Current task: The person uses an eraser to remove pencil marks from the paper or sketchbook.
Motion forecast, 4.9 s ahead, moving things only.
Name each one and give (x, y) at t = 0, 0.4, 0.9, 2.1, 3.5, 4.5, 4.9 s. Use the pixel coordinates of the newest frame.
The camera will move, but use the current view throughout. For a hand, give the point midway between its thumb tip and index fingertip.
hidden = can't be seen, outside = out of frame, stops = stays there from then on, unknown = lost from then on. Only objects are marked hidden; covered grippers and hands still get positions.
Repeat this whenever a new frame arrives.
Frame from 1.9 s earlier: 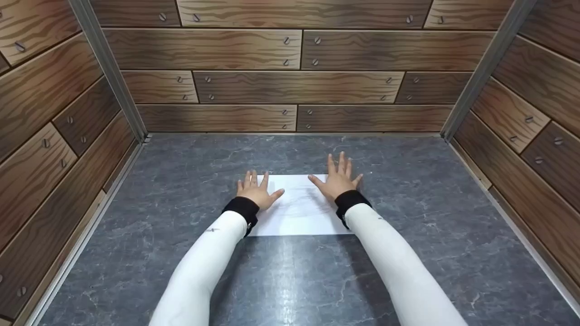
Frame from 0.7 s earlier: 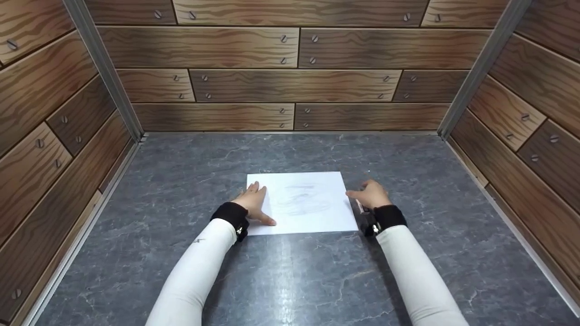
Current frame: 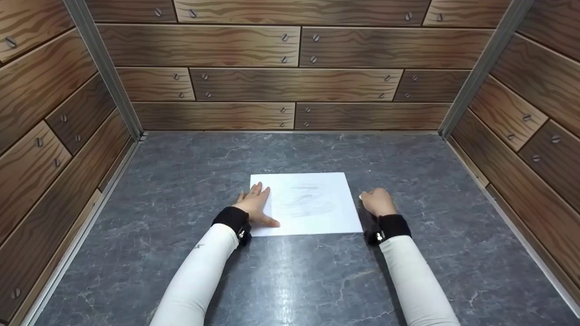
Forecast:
small eraser with dark sleeve: (362, 197) (349, 191) (314, 202) (296, 213) stops
right hand: (369, 203) (351, 195) (320, 207) (304, 216) stops

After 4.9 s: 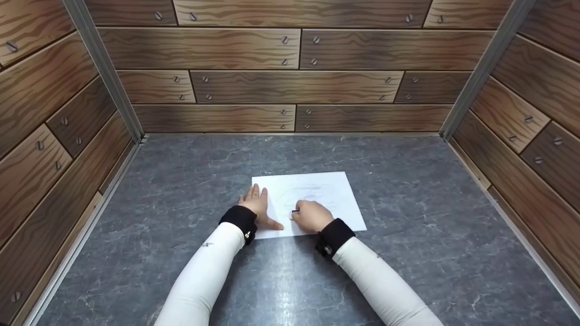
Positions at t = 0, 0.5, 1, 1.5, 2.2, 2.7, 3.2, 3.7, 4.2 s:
small eraser with dark sleeve: (295, 213) (315, 210) (294, 214) (312, 211) (301, 212) (317, 208) (304, 212) (304, 211) (291, 211)
right hand: (303, 217) (322, 214) (304, 217) (321, 214) (309, 216) (324, 212) (312, 214) (315, 214) (300, 215)

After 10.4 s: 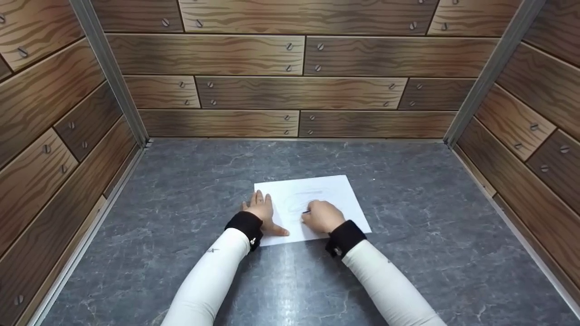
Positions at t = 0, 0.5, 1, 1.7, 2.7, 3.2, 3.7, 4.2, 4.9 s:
small eraser with dark sleeve: (304, 215) (301, 216) (296, 215) (296, 214) (293, 217) (294, 216) stops
right hand: (315, 220) (309, 220) (304, 219) (304, 219) (301, 221) (302, 220) (303, 220) stops

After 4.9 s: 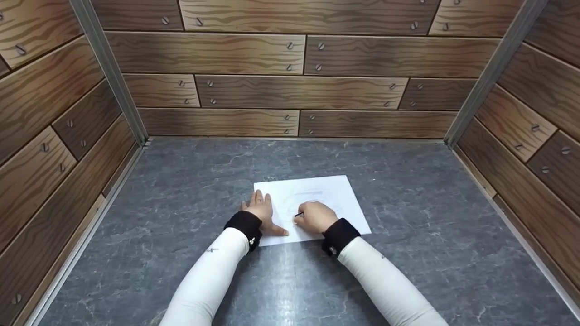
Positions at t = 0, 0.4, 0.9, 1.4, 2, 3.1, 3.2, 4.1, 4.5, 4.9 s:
small eraser with dark sleeve: (297, 216) (300, 217) (300, 217) (299, 215) (301, 215) (304, 216) (306, 216) (307, 217) (301, 219) (313, 218)
right hand: (306, 221) (309, 222) (308, 222) (307, 221) (309, 219) (313, 222) (316, 221) (320, 222) (315, 224) (324, 221)

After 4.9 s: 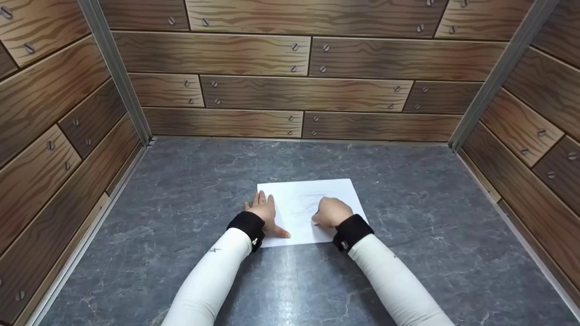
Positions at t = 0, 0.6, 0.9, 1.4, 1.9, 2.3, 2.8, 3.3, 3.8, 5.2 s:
small eraser with dark sleeve: (315, 220) (317, 220) (307, 221) (303, 219) (310, 219) (307, 219) (304, 219) (306, 219) (319, 217) (329, 216)

